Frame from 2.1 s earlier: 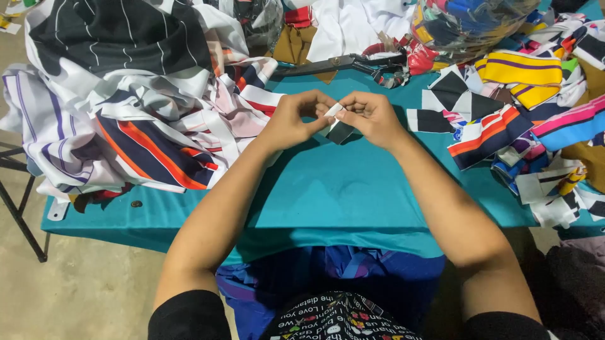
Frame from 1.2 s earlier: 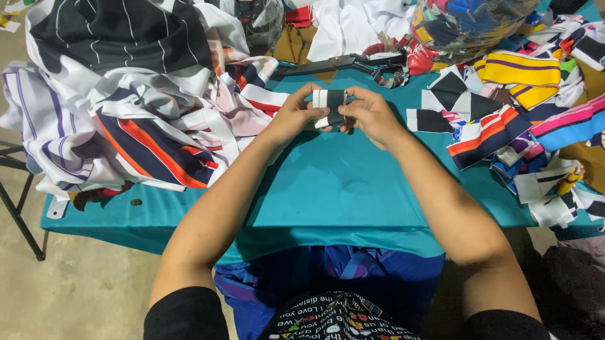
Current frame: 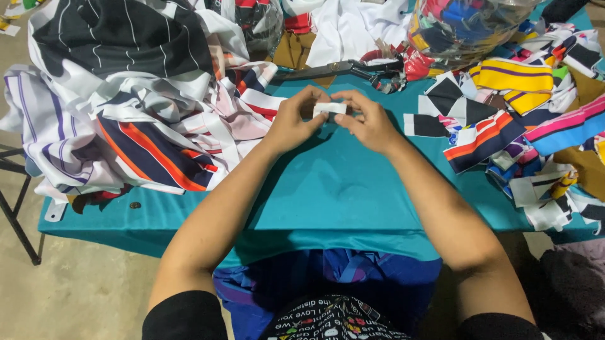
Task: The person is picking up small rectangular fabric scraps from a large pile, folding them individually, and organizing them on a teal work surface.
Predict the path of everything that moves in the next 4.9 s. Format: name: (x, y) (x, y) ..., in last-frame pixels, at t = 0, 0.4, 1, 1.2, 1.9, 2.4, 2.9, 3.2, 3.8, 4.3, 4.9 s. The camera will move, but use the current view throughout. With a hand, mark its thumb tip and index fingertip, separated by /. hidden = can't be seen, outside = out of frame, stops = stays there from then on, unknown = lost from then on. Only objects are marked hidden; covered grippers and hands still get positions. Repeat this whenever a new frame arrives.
small black and white fabric scrap: (330, 110) (334, 110) (334, 110) (335, 109) (336, 107) (334, 107) (337, 105) (336, 101) (338, 112) (338, 114) (373, 100)
left hand: (328, 116)/(328, 102) (328, 117)/(330, 108) (327, 116)/(329, 104) (329, 113)/(329, 102) (333, 111)/(344, 83) (331, 111)/(325, 101) (332, 107)/(330, 102) (333, 106)/(330, 90) (337, 115)/(338, 105) (333, 112)/(335, 104) (373, 91)/(373, 83)
right hand: (337, 115)/(332, 97) (339, 117)/(335, 109) (335, 114)/(329, 114) (336, 115)/(333, 110) (338, 116)/(338, 113) (334, 115)/(335, 113) (335, 110)/(330, 108) (334, 109)/(331, 102) (341, 111)/(342, 102) (340, 113)/(340, 102) (372, 97)/(369, 90)

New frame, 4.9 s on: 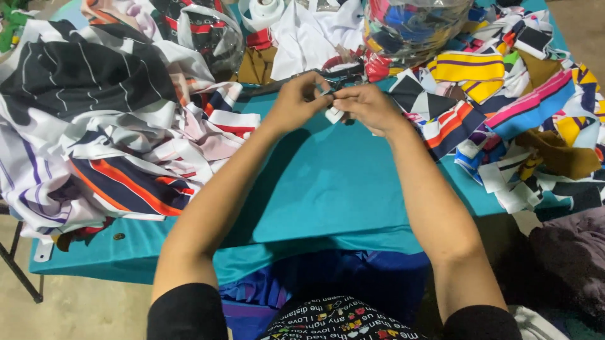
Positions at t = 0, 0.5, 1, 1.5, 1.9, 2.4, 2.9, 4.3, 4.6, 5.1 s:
small black and white fabric scrap: (334, 109) (350, 101) hidden hidden hidden hidden hidden hidden hidden hidden
long black fabric strip with white border: (412, 96) (412, 96) (412, 96) (412, 96) (412, 96) (411, 113) (354, 123) (297, 122) (291, 107) (322, 114)
left hand: (330, 101)/(329, 94) (335, 94)/(336, 97) (344, 112)/(338, 116) (350, 122)/(346, 119) (402, 113)/(407, 96) (410, 117)/(405, 108) (342, 127)/(332, 132) (275, 103)/(276, 123) (246, 89)/(253, 105) (318, 128)/(310, 111)
right hand: (334, 105)/(331, 99) (358, 104)/(355, 90) unknown

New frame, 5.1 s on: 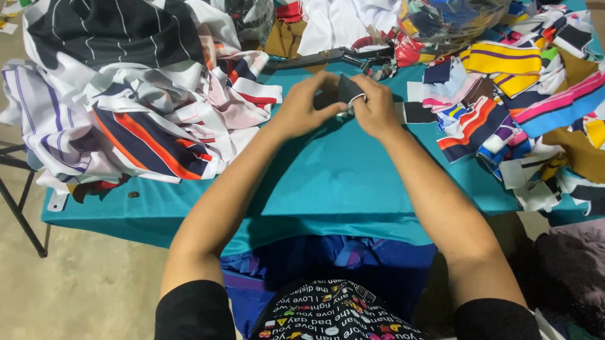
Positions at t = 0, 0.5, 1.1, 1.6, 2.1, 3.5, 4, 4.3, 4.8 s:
long black fabric strip with white border: (346, 93) (343, 89) (351, 102) (334, 95) (327, 89) (309, 84) (307, 82) (330, 80) (341, 107)
left hand: (344, 104)/(337, 85) (319, 98)/(319, 88) (351, 122)/(352, 127) (335, 95)/(341, 89) (316, 84)/(319, 67) (275, 62)/(262, 47) (278, 63)/(249, 42) (289, 59)/(285, 74) (345, 108)/(342, 86)
right hand: (356, 91)/(347, 82) (375, 81)/(358, 58) (350, 79)/(348, 84) (348, 94)/(334, 88) (341, 95)/(342, 87) (345, 98)/(337, 103) (337, 95)/(333, 91) (359, 75)/(360, 75) (338, 92)/(335, 98)

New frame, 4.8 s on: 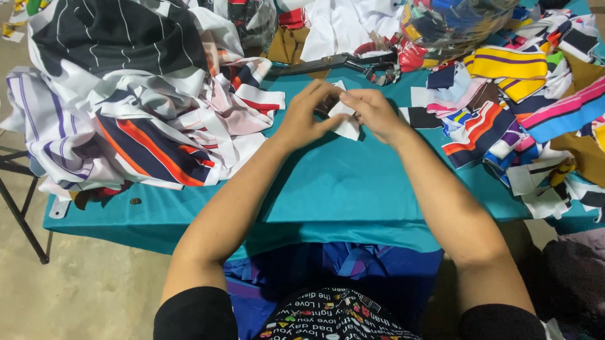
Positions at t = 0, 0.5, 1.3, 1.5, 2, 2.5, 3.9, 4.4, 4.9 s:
long black fabric strip with white border: (344, 113) (333, 95) (325, 94) (332, 95) (331, 97) (338, 103) stops
left hand: (348, 114)/(345, 92) (312, 83)/(310, 75) (312, 81)/(315, 83) (323, 88)/(329, 86) (321, 87)/(323, 81) (328, 93)/(334, 88) (333, 110)/(334, 102) stops
right hand: (342, 98)/(338, 104) (349, 95)/(355, 85) (341, 107)/(334, 99) (340, 99)/(336, 97) (338, 99)/(341, 93) (340, 97)/(340, 92) unknown

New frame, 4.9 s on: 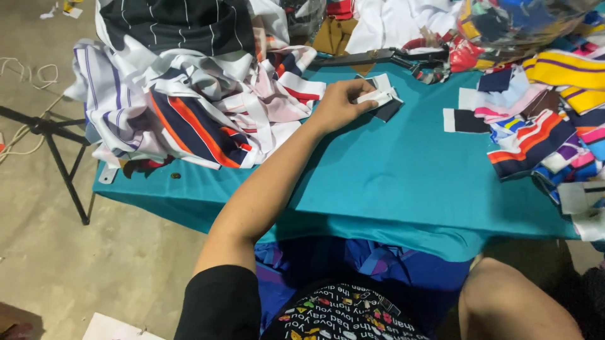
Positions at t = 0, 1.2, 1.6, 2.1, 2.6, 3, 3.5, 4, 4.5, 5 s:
long black fabric strip with white border: (383, 97) (380, 98) (371, 96) (370, 96) (374, 95) (375, 95) (369, 96) (374, 90) (373, 98) (375, 102)
left hand: (374, 101)/(375, 93) (373, 104)/(374, 96) (370, 94)/(369, 90) (370, 90)/(365, 87) (368, 88)/(361, 88) (369, 92)/(364, 90) (369, 90)/(364, 89) (364, 78)/(361, 80) (364, 81)/(370, 87) (372, 90)/(370, 91)
right hand: (446, 314)/(435, 217) (413, 114)/(421, 118) (375, 81)/(388, 91) (367, 96)/(373, 90) (398, 101)/(407, 83) (389, 122)/(393, 113) (372, 80)/(381, 78) (381, 89)/(386, 83) (373, 92)/(368, 92) (374, 98)/(375, 94)

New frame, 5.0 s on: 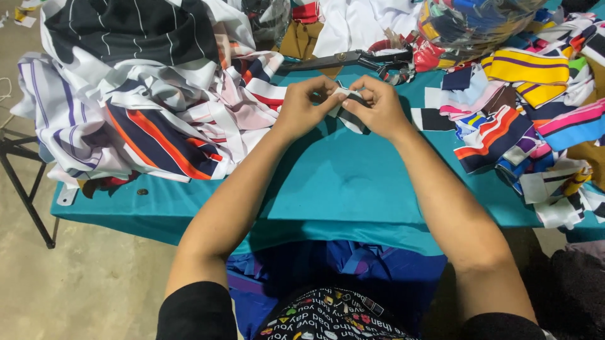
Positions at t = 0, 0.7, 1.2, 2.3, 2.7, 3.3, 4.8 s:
long black fabric strip with white border: (347, 106) (319, 92) (341, 84) (372, 109) (377, 108) (377, 104) (337, 116)
left hand: (342, 94)/(340, 95) (256, 37)/(239, 50) (271, 68)/(263, 69) (318, 117)/(318, 104) (319, 121)/(321, 112) (317, 125)/(319, 119) (318, 116)/(319, 116)
right hand: (346, 102)/(347, 97) (385, 126)/(392, 139) (408, 104)/(409, 77) (431, 87)/(433, 85) (442, 88)/(440, 80) (442, 87)/(442, 81) (357, 108)/(340, 75)

